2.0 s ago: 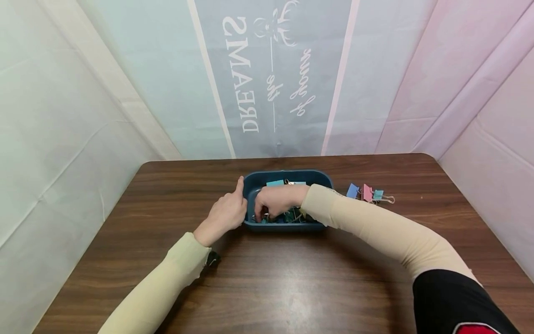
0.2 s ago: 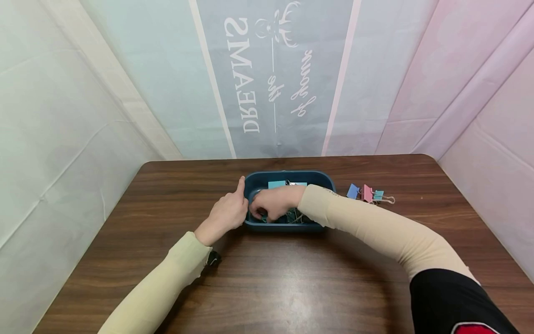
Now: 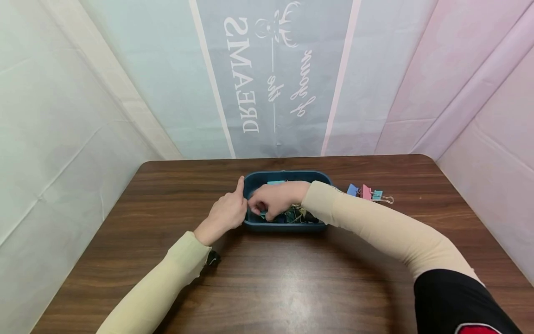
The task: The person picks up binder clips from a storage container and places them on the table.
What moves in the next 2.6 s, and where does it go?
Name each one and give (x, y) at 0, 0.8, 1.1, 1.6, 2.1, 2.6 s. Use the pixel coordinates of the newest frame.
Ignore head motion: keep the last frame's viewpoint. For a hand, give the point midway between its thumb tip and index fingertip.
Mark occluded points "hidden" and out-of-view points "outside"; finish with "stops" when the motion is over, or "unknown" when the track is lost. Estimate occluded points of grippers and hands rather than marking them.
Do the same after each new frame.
small teal binder clip: (263, 215) (313, 189) (351, 190) (378, 202) (386, 213) (386, 213)
right hand: (267, 217) (321, 191) (359, 193) (388, 204) (377, 197) (334, 174)

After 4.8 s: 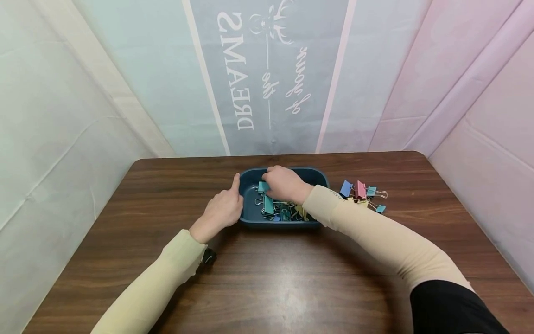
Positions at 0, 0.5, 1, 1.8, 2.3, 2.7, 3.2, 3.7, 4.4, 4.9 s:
large teal binder clip: (264, 186) (264, 188) (265, 192) (274, 177) (316, 168) (353, 177) (353, 190) (357, 196) stops
right hand: (269, 189) (265, 191) (266, 195) (274, 177) (319, 167) (357, 174) (358, 189) (359, 189) (318, 174) (282, 164)

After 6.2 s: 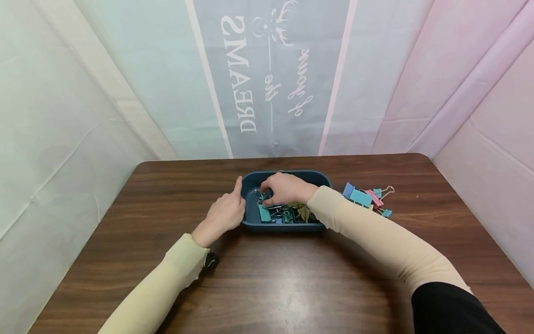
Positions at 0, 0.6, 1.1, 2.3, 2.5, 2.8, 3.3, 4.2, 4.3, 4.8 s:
blue binder clip: hidden (275, 195) (273, 183) (358, 198) (359, 202) (346, 250) stops
right hand: (264, 201) (272, 199) (274, 184) (362, 198) (362, 204) (360, 206) (342, 185) (275, 165) (271, 168) (262, 192)

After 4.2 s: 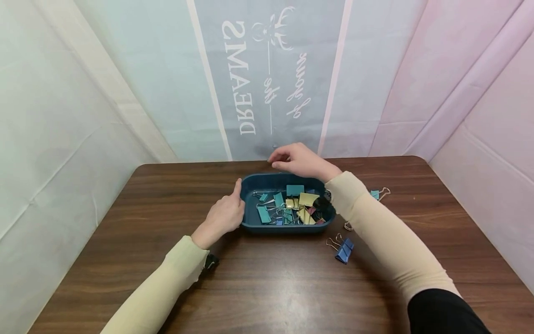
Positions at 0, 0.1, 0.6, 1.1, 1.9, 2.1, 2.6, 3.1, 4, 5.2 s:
small teal binder clip: (264, 198) (264, 198) (264, 198) (264, 195) (265, 183) (272, 177) (326, 183) (353, 202) (350, 217) (350, 217)
right hand: (274, 165) (270, 169) (261, 192) (264, 200) (264, 188) (274, 181) (330, 186) (357, 210) (336, 192) (264, 211)

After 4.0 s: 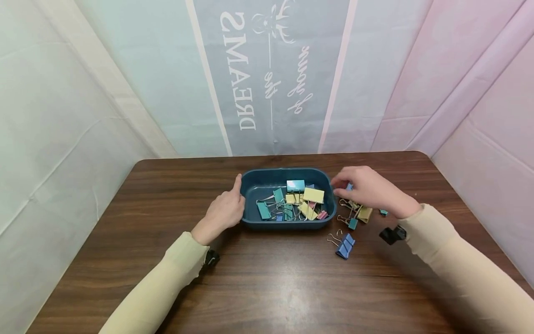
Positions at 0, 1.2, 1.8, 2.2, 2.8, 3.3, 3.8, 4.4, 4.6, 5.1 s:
wide teal binder clip: (264, 211) (265, 211) (266, 207) (267, 195) (307, 179) (353, 191) (351, 207) (340, 214) stops
right hand: (338, 191) (265, 208) (269, 206) (272, 194) (316, 176) (360, 189) (358, 203) (349, 188) (337, 178) (319, 169)

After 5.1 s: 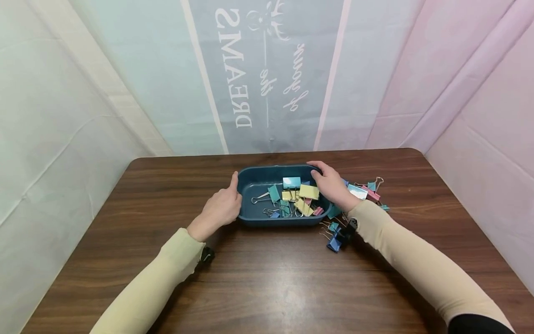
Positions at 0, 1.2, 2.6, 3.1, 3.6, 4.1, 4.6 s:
left hand: (240, 182) (240, 182) (277, 191) (281, 191) (284, 192) stops
right hand: (315, 166) (329, 185) stops

